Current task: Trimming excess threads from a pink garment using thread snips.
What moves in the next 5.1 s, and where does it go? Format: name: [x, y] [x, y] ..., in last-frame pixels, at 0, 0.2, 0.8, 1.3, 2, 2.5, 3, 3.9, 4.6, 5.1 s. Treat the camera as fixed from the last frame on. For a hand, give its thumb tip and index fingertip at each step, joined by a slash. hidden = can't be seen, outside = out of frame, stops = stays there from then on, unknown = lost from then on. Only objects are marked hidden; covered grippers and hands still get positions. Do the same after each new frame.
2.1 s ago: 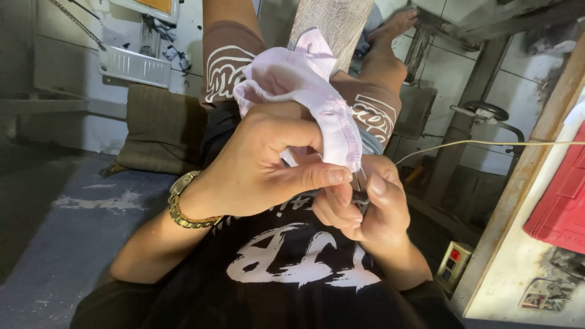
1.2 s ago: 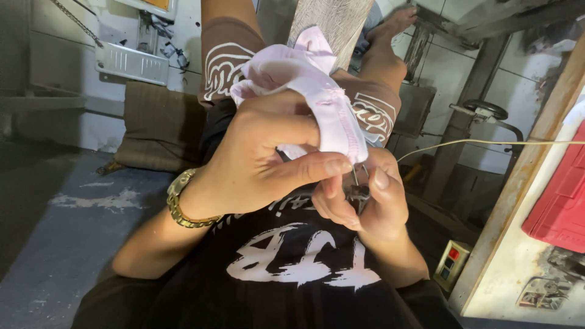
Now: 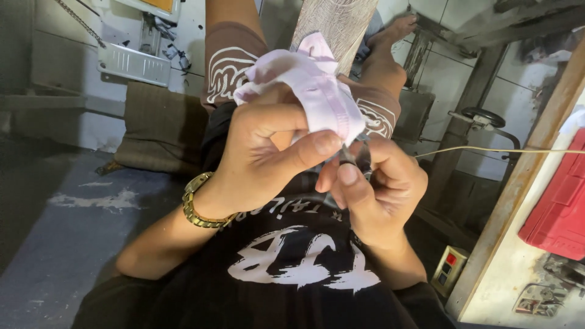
pink garment: [305, 80] [306, 83] [306, 90] [309, 90] [307, 88] [302, 85] [321, 83] [261, 71] [250, 75] [237, 69]
metal thread snips: [350, 160] [352, 163] [363, 169] [367, 170] [368, 153] [340, 164] [362, 176] [332, 162] [341, 177] [342, 181]
left hand: [338, 143]/[336, 156] [335, 142]/[332, 171] [341, 150]/[336, 174] [341, 150]/[341, 160] [347, 152]/[347, 136] [323, 142]/[332, 152] [347, 136]/[353, 131] [272, 109]/[285, 112] [303, 149]/[298, 143] [308, 161]/[288, 174]
right hand: [347, 166]/[342, 168] [346, 167]/[339, 172] [354, 170]/[351, 167] [355, 170]/[355, 170] [363, 161]/[355, 165] [367, 145]/[341, 177] [413, 175]/[335, 196] [349, 146]/[281, 145] [365, 164]/[295, 171] [368, 164]/[295, 176]

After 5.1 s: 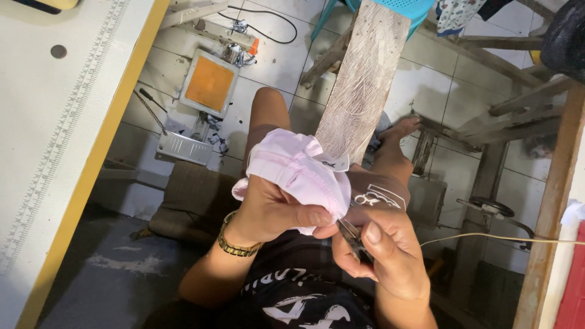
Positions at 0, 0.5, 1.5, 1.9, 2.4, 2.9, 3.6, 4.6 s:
pink garment: [297, 171] [283, 168] [292, 165] [295, 166] [291, 164] [294, 166] [280, 173] [291, 172]
metal thread snips: [354, 240] [340, 238] [350, 237] [353, 244] [351, 240] [353, 243] [344, 244] [352, 245]
left hand: [333, 218]/[318, 231] [316, 208]/[312, 212] [339, 205]/[330, 217] [340, 226]/[329, 212] [335, 213]/[327, 204] [338, 222]/[329, 206] [319, 234]/[315, 200] [327, 231]/[326, 199]
right hand: [369, 227]/[321, 237] [349, 217]/[311, 233] [362, 211]/[326, 235] [364, 220]/[335, 243] [357, 217]/[323, 238] [363, 219]/[334, 245] [351, 233]/[333, 259] [360, 228]/[334, 251]

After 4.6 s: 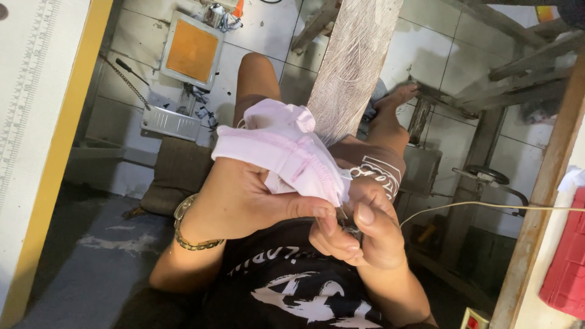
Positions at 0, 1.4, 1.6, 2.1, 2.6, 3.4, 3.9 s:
pink garment: [282, 148] [274, 148] [273, 149] [280, 127] [316, 139] [286, 131] [282, 132]
metal thread snips: [350, 227] [349, 215] [350, 211] [400, 164] [373, 161] [353, 168] [342, 171]
left hand: [323, 212]/[322, 177] [304, 191]/[315, 158] [308, 185]/[319, 145] [315, 173]/[314, 154] [309, 136]/[311, 133] [317, 168]/[318, 161] [311, 168]/[312, 166]
right hand: [360, 208]/[331, 232] [359, 201]/[339, 231] [359, 195]/[344, 227] [375, 158]/[381, 167] [345, 162]/[348, 167] [328, 163]/[332, 179] [318, 177]/[324, 187]

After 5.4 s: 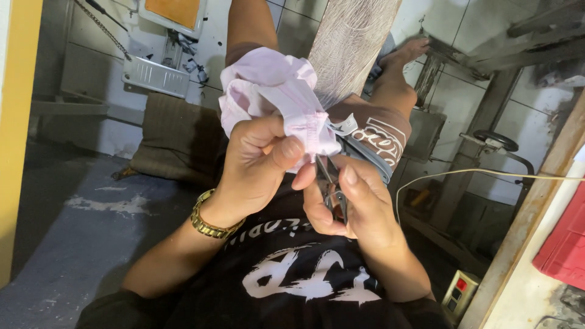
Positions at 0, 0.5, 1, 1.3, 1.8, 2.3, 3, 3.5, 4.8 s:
metal thread snips: [334, 190] [334, 193] [332, 186] [333, 180] [332, 181] [330, 180] [336, 183] [338, 176] [346, 181]
left hand: [295, 147]/[309, 149] [303, 148]/[315, 153] [309, 145]/[309, 151] [315, 147]/[312, 157] [311, 145]/[316, 151] [314, 145]/[315, 153] [321, 156]/[315, 164] [324, 156]/[321, 156] [331, 151]/[325, 166]
right hand: [345, 171]/[298, 184] [347, 175]/[300, 180] [343, 162]/[301, 179] [347, 152]/[303, 175] [347, 164]/[299, 177] [345, 162]/[298, 177] [350, 162]/[308, 187] [349, 150]/[314, 182] [357, 162]/[322, 183]

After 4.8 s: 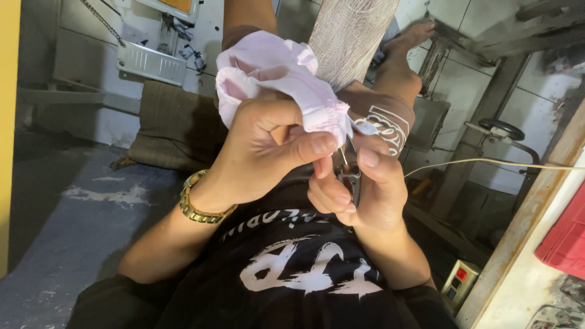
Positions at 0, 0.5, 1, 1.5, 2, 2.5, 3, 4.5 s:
pink garment: [278, 79] [275, 84] [272, 82] [277, 84] [279, 82] [281, 82] [283, 82] [288, 90]
metal thread snips: [349, 174] [347, 185] [348, 186] [349, 188] [354, 183] [355, 187] [368, 177] [349, 186]
left hand: [333, 141]/[327, 158] [332, 164]/[335, 171] [337, 161]/[328, 153] [325, 169]/[330, 174] [336, 160]/[338, 176] [337, 161]/[339, 178] [344, 165]/[353, 171] [336, 167]/[337, 176]
right hand: [361, 154]/[324, 176] [355, 172]/[330, 191] [354, 172]/[340, 193] [358, 165]/[332, 198] [368, 162]/[335, 194] [361, 161]/[335, 194] [388, 149]/[350, 188] [355, 170]/[338, 194]

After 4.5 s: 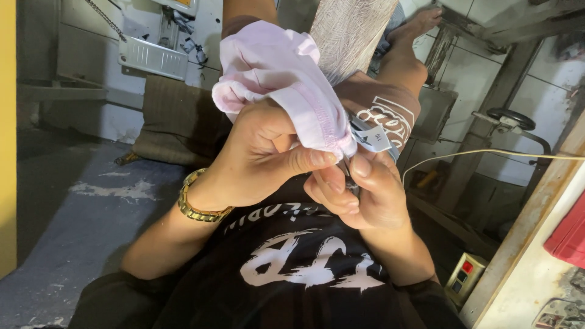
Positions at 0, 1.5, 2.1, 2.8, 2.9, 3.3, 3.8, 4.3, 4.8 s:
pink garment: [283, 80] [286, 82] [279, 85] [277, 75] [276, 79] [273, 79] [258, 79] [249, 80] [256, 79]
metal thread snips: [349, 179] [355, 187] [353, 188] [374, 169] [376, 174] [366, 172] [346, 185] [340, 184] [333, 178]
left hand: [335, 159]/[336, 169] [334, 161]/[333, 176] [332, 171]/[339, 163] [345, 194]/[346, 124] [345, 184]/[343, 130] [311, 143]/[314, 126] [312, 147]/[319, 122] [298, 145]/[309, 121] [305, 140]/[315, 118]
right hand: [355, 162]/[338, 187] [369, 170]/[332, 193] [360, 174]/[345, 204] [338, 157]/[343, 163] [343, 163]/[344, 168] [347, 171]/[333, 174] [364, 175]/[315, 189] [356, 175]/[315, 189] [345, 174]/[310, 183]

